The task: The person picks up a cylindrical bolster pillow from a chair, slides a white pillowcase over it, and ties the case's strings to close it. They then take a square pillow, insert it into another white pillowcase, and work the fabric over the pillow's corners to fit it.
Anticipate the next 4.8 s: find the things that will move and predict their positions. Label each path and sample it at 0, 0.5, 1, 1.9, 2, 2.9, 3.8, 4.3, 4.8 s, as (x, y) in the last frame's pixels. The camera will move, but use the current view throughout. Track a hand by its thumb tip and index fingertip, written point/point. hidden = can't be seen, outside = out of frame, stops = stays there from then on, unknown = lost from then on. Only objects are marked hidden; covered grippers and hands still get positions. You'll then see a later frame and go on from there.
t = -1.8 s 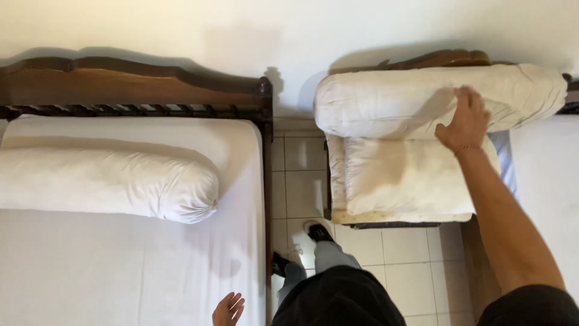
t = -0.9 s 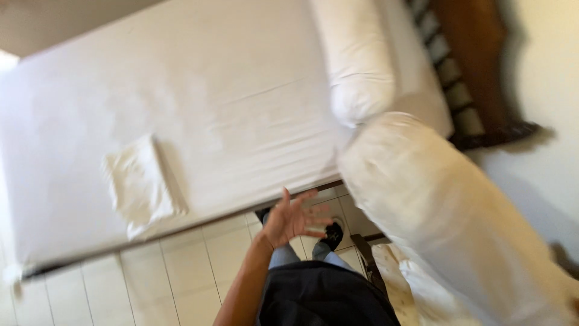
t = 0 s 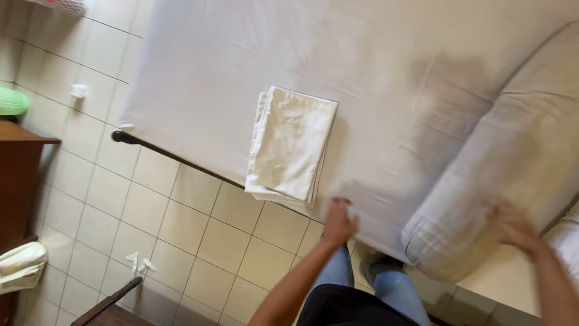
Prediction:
long white bolster case: hidden hidden hidden (330, 128) (331, 127) (373, 146) (419, 179) hidden hidden
folded white pillowcase: (294, 145) (308, 109) (320, 104) (317, 102) (317, 104) (270, 88) (237, 72) (267, 95) (302, 134)
left hand: (357, 217)/(349, 203) (313, 175)/(310, 156) (311, 162)/(316, 149) (285, 129)/(288, 119) (283, 128)/(288, 121) (284, 91)/(287, 89) (235, 79)/(242, 77) (267, 99)/(270, 98) (316, 189)/(310, 180)
right hand: (489, 215)/(492, 203) (351, 174)/(349, 170) (330, 171)/(334, 167) (317, 161)/(323, 162) (318, 161)/(321, 160) (475, 186)/(449, 175) unknown

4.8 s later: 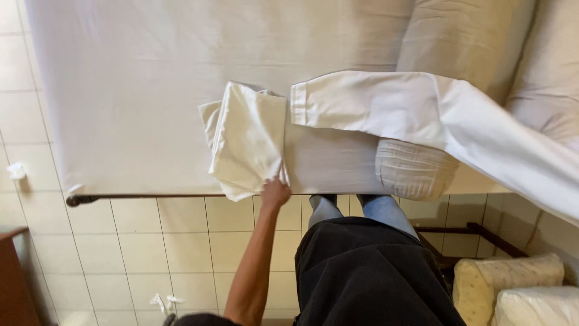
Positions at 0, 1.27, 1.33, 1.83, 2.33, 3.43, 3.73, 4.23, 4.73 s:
beige cylindrical bolster pillow: (448, 59) (448, 59) (448, 59) (448, 59) (448, 59) (482, 112) (421, 136) (427, 109) (427, 109)
long white bolster case: hidden (445, 137) (447, 141) (418, 137) outside (305, 11) (283, 14) (295, 14) (314, 11)
folded white pillowcase: (251, 136) (227, 141) stops
left hand: (285, 185)/(277, 179) (439, 192)/(440, 193) (411, 185)/(413, 180) (352, 164)/(357, 168) outside (317, 24)/(322, 28) (299, 49)/(304, 53) (278, 38)/(283, 32) (292, 32)/(303, 39)

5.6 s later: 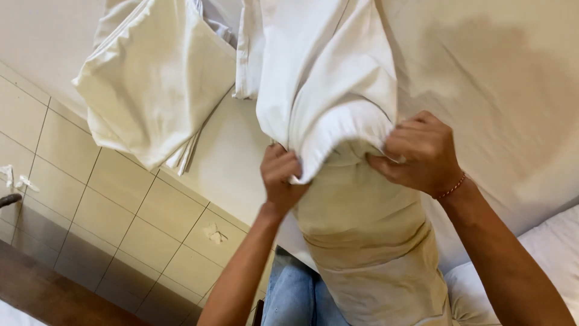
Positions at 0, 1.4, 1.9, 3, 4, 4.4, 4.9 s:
beige cylindrical bolster pillow: (375, 240) (375, 240) (376, 243) (370, 230) (384, 216) (370, 236) (367, 223)
long white bolster case: (321, 72) (361, 93) (387, 66) (377, 87) (314, 87) (315, 115) (326, 111)
left hand: (309, 165)/(293, 171) (295, 124)/(290, 126) (362, 132)/(359, 97) (346, 160)/(337, 159) (389, 114)/(385, 92) (423, 214)/(436, 202) (327, 202)/(327, 189)
right hand: (377, 155)/(394, 146) (363, 187)/(385, 202) (378, 169)/(394, 140) (362, 170)/(372, 181) (393, 138)/(400, 69) (366, 132)/(372, 135) (398, 166)/(403, 168)

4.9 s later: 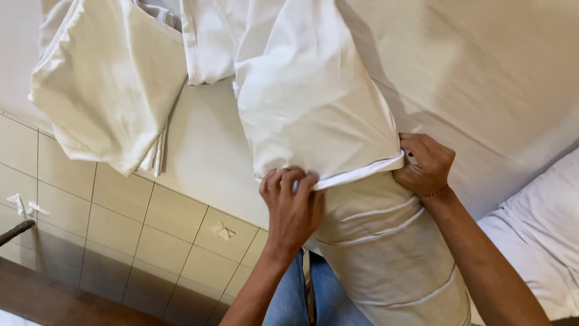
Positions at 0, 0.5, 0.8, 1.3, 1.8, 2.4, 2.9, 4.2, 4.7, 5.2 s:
beige cylindrical bolster pillow: (366, 208) (374, 199) (379, 195) (398, 175) (349, 134) (350, 146) (338, 148) (384, 117) (372, 106) (371, 117)
long white bolster case: (308, 95) (348, 97) (353, 100) (375, 93) (330, 57) (320, 48) (327, 34) (375, 43) (358, 51) (364, 75)
left hand: (321, 191)/(317, 177) (324, 211)/(325, 208) (310, 178)/(298, 166) (322, 196)/(322, 187) (289, 185)/(280, 176) (393, 90)/(389, 81) (362, 120)/(375, 104) (327, 170)/(330, 152) (323, 123)/(322, 117) (310, 161)/(306, 156)
right hand: (393, 142)/(399, 143) (443, 196)/(448, 187) (329, 231)/(365, 208) (377, 208)/(414, 199) (370, 193)/(404, 163) (386, 176)/(405, 134) (330, 208)/(373, 156) (426, 174)/(434, 161) (306, 188)/(344, 157) (329, 191)/(371, 180)

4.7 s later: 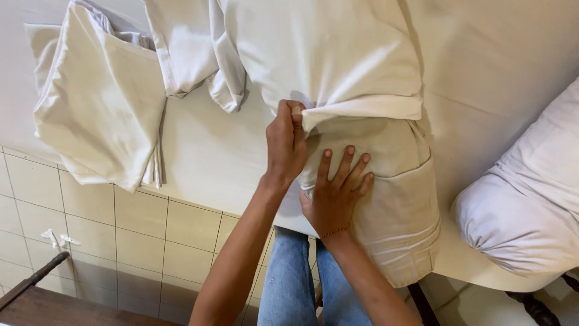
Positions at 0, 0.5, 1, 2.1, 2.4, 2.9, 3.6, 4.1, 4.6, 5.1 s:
beige cylindrical bolster pillow: (348, 95) (349, 106) (336, 105) (378, 202) (365, 183) (302, 145) (357, 296) (313, 263) (293, 160) (308, 200)
long white bolster case: (321, 45) (332, 67) (326, 73) (343, 105) (250, 96) (252, 101) (299, 252) (242, 218) (262, 139) (275, 174)
left hand: (303, 120)/(301, 115) (299, 158)/(293, 154) (285, 171)/(280, 151) outside (303, 306)/(289, 301) (333, 199)/(321, 175) outside outside (329, 247)/(316, 232) (352, 293)/(351, 295)
right hand: (303, 185)/(330, 149) (323, 184)/(360, 167) (324, 189)/(350, 162) (374, 278)/(385, 245) (324, 290)/(333, 290) (388, 206)/(415, 177) outside outside (374, 225)/(426, 178) (369, 245)/(394, 252)

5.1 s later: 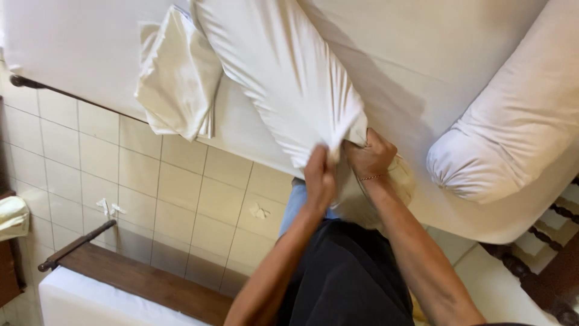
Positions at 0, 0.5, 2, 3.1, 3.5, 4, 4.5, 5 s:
beige cylindrical bolster pillow: (303, 95) (295, 113) (266, 177) (257, 164) (251, 145) (252, 156) (241, 159) (294, 144)
long white bolster case: (285, 72) (276, 84) (231, 120) (233, 128) (231, 118) (238, 134) (224, 142) (283, 115)
left hand: (328, 165)/(327, 163) (297, 197)/(297, 194) (276, 196)/(272, 180) (254, 241)/(239, 219) (233, 204)/(225, 207) (252, 233)/(245, 233) (241, 250)/(222, 259) (356, 229)/(372, 228)
right hand: (340, 134)/(356, 141) (352, 161)/(356, 148) (290, 187)/(280, 176) (329, 231)/(329, 199) (344, 155)/(359, 174) (330, 249)/(329, 222) (315, 213)/(319, 204) (342, 264)/(341, 241)

